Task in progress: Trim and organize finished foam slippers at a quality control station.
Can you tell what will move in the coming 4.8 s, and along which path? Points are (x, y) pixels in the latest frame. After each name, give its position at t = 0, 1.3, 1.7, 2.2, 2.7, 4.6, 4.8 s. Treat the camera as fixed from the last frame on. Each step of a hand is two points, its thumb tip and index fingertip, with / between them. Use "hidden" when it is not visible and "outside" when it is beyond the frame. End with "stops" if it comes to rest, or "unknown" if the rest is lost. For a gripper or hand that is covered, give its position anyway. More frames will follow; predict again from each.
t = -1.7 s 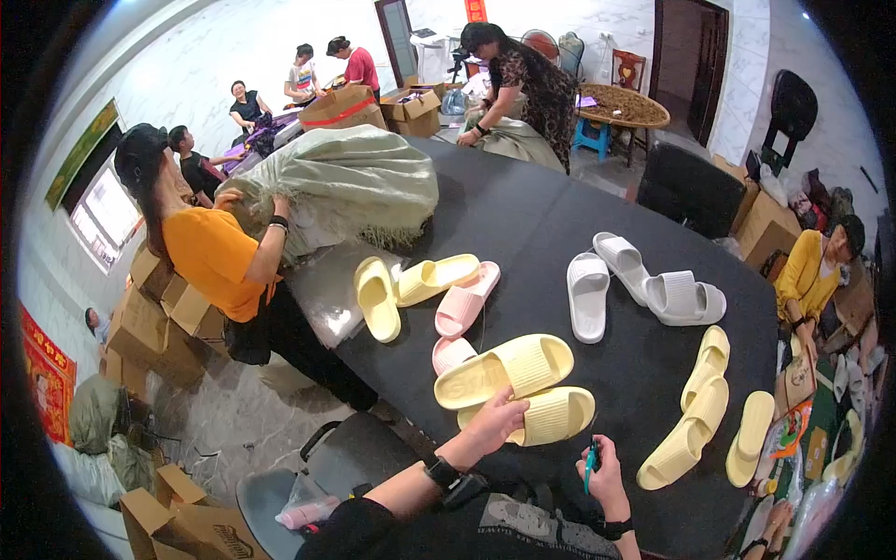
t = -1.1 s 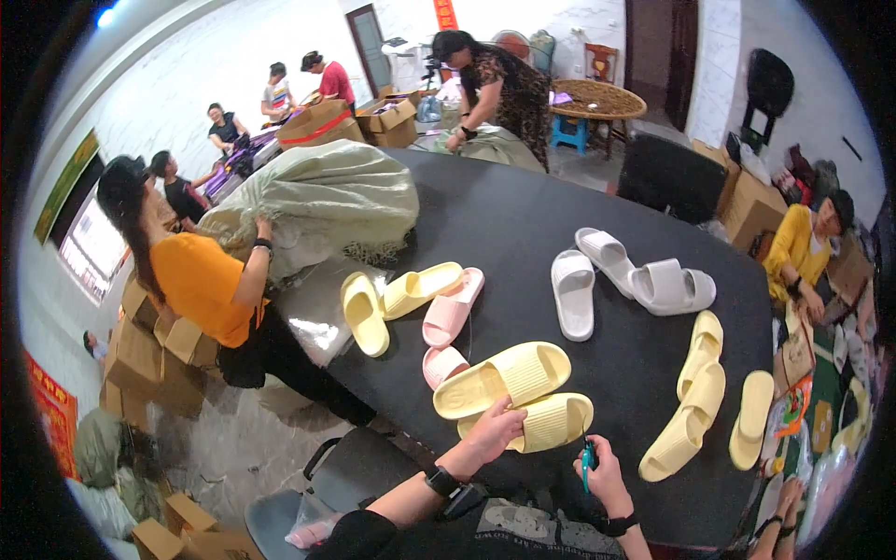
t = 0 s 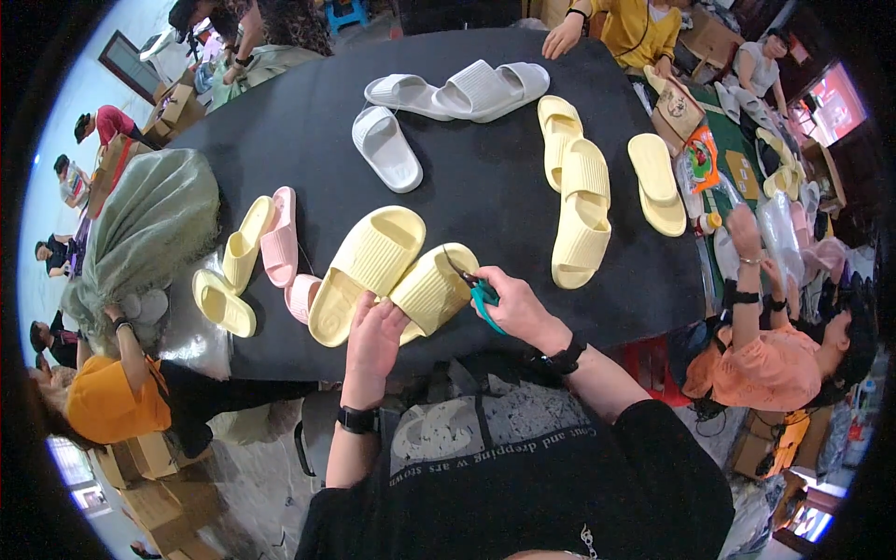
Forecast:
teal-handled scissors: (479, 291) (582, 236) (606, 241) (558, 249) (599, 206) (494, 277) (493, 273)
yellow foam slipper: (367, 273) (430, 289) (434, 288) (451, 288) (464, 210) (524, 105) (524, 105)
yellow foam slipper: (431, 291) (490, 242) (527, 264) (508, 272) (536, 208) (495, 131) (495, 131)
white foam slipper: (386, 148) (386, 148) (386, 148) (386, 148) (386, 148) (393, 170) (395, 203)
white foam slipper: (406, 95) (406, 95) (406, 95) (406, 95) (406, 95) (406, 95) (392, 116)
left hand: (379, 302)/(382, 280) (438, 293)/(447, 268) (440, 305)/(459, 274) (430, 315)/(410, 275) (410, 294)/(390, 269) (379, 185)/(376, 187) (377, 221)/(373, 223)
right hand: (474, 299)/(477, 276) (561, 245)/(569, 216) (596, 251)/(600, 224) (551, 264)/(552, 242) (586, 212)/(588, 196) (490, 285)/(494, 260) (487, 281)/(490, 255)

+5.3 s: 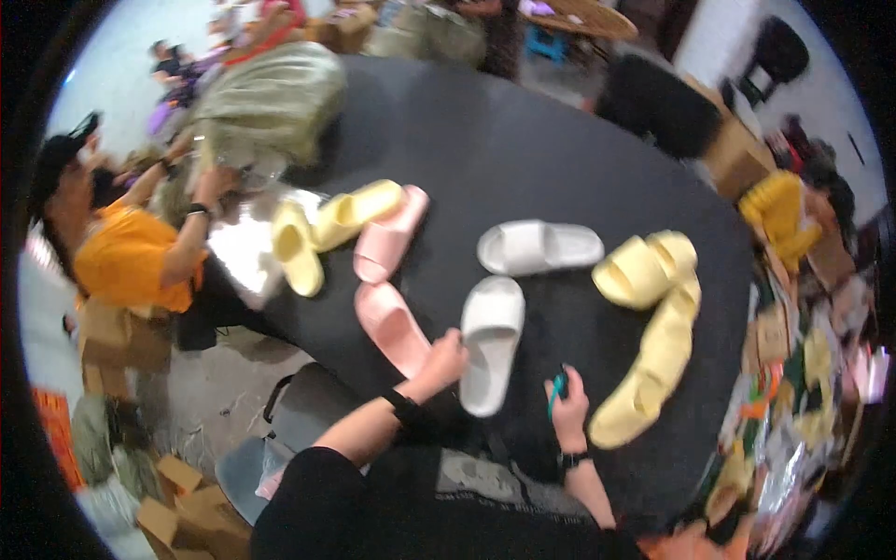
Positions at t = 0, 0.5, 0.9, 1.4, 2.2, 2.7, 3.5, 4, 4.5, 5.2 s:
teal-handled scissors: (557, 388) (540, 379) (557, 354) (564, 349) (546, 383) (548, 385) (549, 389) (554, 396) (577, 401) (611, 386)
white foam slipper: (490, 344) (492, 358) (495, 366) (501, 364) (496, 364) (496, 364) (496, 364) (488, 373) (492, 392) (492, 392)
white foam slipper: (540, 248) (536, 264) (536, 264) (536, 264) (536, 264) (536, 264) (536, 264) (536, 264) (539, 258) (551, 263)
left hand: (461, 347)/(456, 340) (466, 362)/(461, 349) (493, 354)/(502, 330) (501, 357)/(507, 338) (492, 302)/(492, 299) (491, 284)/(489, 285) (385, 431)/(381, 431) (498, 341)/(494, 304) (538, 291)/(523, 255) (514, 274)/(515, 246)
right hand: (548, 383)/(565, 365) (531, 387)/(550, 365) (548, 360)/(559, 342) (557, 355)/(559, 340) (535, 389)/(543, 371) (541, 388)/(550, 370) (539, 390)/(548, 373) (545, 394)/(558, 376) (565, 406)/(577, 387) (603, 386)/(618, 364)

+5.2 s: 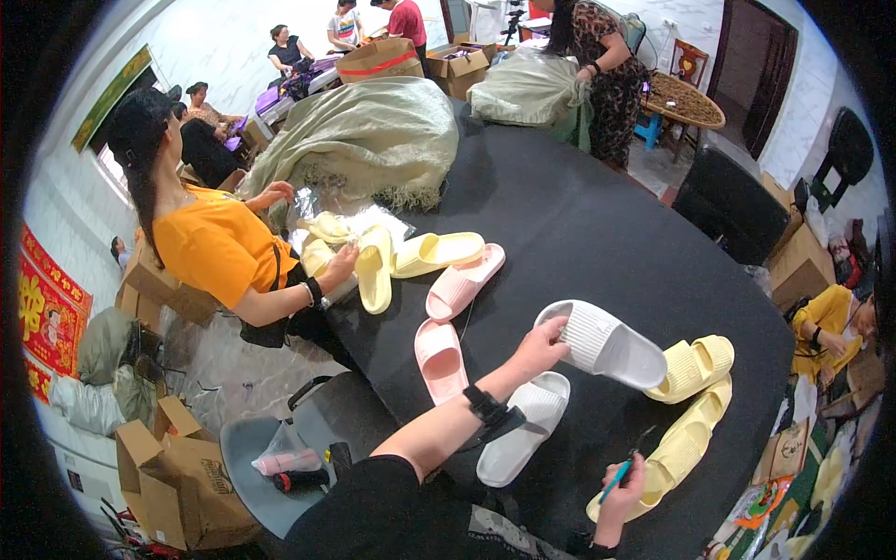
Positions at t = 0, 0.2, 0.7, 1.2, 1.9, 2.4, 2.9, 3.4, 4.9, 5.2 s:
teal-handled scissors: (623, 470) (651, 461) (632, 463) (678, 491) (655, 491) (588, 487) (674, 472) (644, 464) (597, 468) (595, 463)
white foam slipper: (524, 428) (524, 428) (524, 428) (517, 439) (537, 416) (522, 400) (636, 352) (678, 331) stops
white foam slipper: (601, 344) (585, 398) (568, 482) (614, 473) (612, 455) (571, 444) (667, 411) (694, 345) stops
pink foam slipper: (441, 361) (441, 361) (441, 361) (441, 361) (441, 361) (441, 361) (441, 361) (449, 373) (474, 371) (524, 405)
pink foam slipper: (465, 281) (465, 281) (465, 281) (465, 281) (465, 281) (465, 281) (465, 281) (465, 281) (465, 281) (483, 314)
left hand: (565, 347)/(573, 321) (561, 376)/(584, 356) (583, 463)/(599, 466) (522, 431)/(543, 391) (527, 421)/(506, 380) (516, 412)/(500, 385) (489, 379)/(480, 357) (447, 349)/(434, 323) (482, 358)/(469, 333) (521, 402)/(512, 373)
right hand: (615, 469)/(635, 452) (641, 457)/(664, 439) (618, 466)/(644, 444) (673, 485)/(688, 474) (649, 481)/(668, 477) (582, 474)/(597, 469) (668, 459)/(673, 455) (648, 452)/(654, 448) (584, 462)/(600, 449) (581, 458)/(599, 444)

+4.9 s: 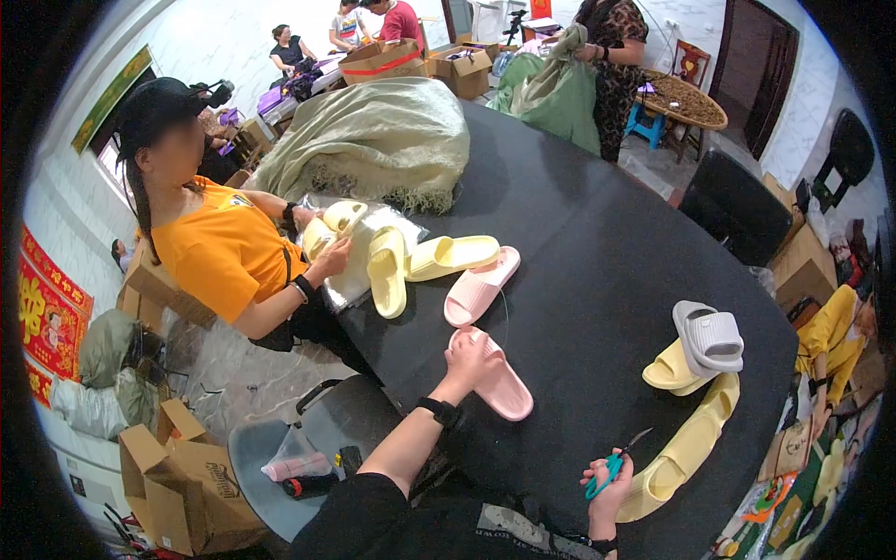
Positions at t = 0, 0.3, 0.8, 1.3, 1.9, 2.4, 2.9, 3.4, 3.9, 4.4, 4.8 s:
teal-handled scissors: (613, 468) (612, 463) (590, 473) (543, 456) (543, 455) (581, 465) (556, 463) (564, 462) (572, 475) (581, 465) (575, 472)
pink foam slipper: (491, 374) (541, 408) (550, 455) (548, 456) (548, 456) (544, 457) (546, 457) (559, 460) (569, 466) (577, 458) (582, 463)
pink foam slipper: (482, 286) (502, 317) (523, 361) (523, 361) (523, 361) (520, 363) (515, 398) stops
left hand: (499, 361)/(485, 336) (537, 404)/(529, 375) (516, 431)/(518, 418) (542, 403)/(549, 397) (544, 390)/(546, 391) (515, 408)/(514, 409) (465, 437)/(468, 437) (480, 404)/(486, 407) (458, 458)/(464, 456) (477, 392)/(472, 386) (461, 386)/(449, 369)
right hand: (601, 462)/(616, 449) (598, 457)/(615, 444) (575, 473)/(589, 456) (549, 454)/(534, 451) (547, 447)/(536, 446) (574, 464)/(583, 453) (543, 469)/(560, 447) (562, 463)/(569, 443) (567, 475)/(579, 457) (580, 472)/(589, 452) (576, 482)/(584, 460)

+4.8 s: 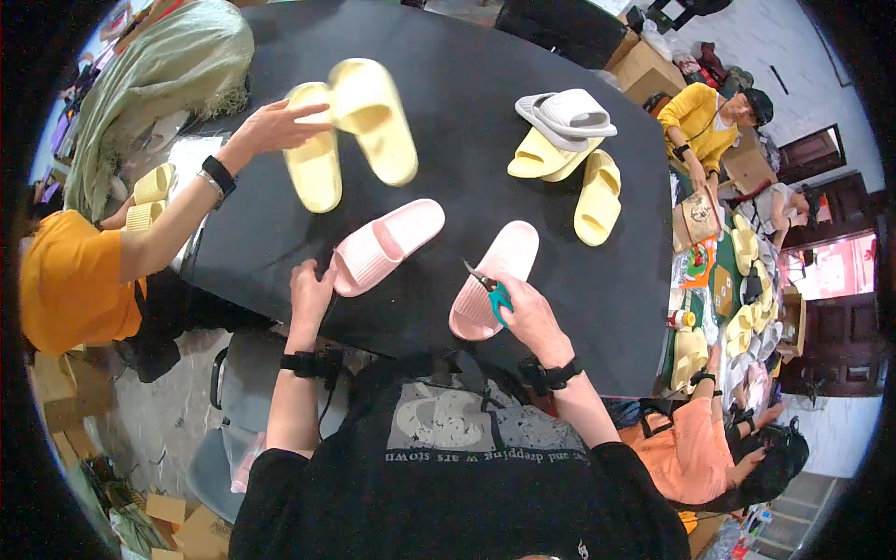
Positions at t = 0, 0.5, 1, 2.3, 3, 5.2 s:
teal-handled scissors: (494, 291) (526, 309) (508, 308) (519, 310) (601, 281) (394, 312)
pink foam slipper: (494, 280) (490, 287) (496, 285) (473, 312) (584, 254) hidden
pink foam slipper: (388, 246) (412, 245) (469, 248) (464, 283) (583, 237) hidden
left hand: (329, 267)/(309, 258) (364, 271)/(355, 270) (436, 292)/(426, 285) (419, 226)/(420, 229) (371, 312)/(369, 315) (363, 417)/(367, 418)
right hand: (501, 301)/(496, 274) (514, 316)/(535, 294) (497, 324)/(524, 284) (526, 325)/(512, 295) (599, 296)/(616, 269) (402, 317)/(392, 302)

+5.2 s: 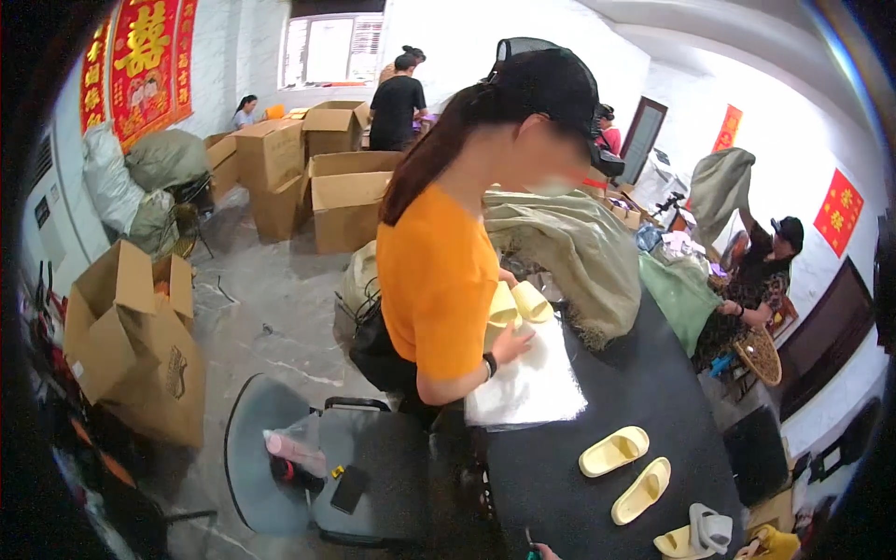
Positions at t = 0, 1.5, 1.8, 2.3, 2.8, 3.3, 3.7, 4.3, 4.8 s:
teal-handled scissors: (532, 549) hidden hidden hidden hidden hidden hidden outside outside
left hand: (387, 549)/(386, 552) outside outside outside outside outside (490, 549)/(494, 545) (488, 519)/(490, 512) (478, 531)/(491, 521)
right hand: (533, 556)/(538, 543) outside outside outside outside outside outside outside outside

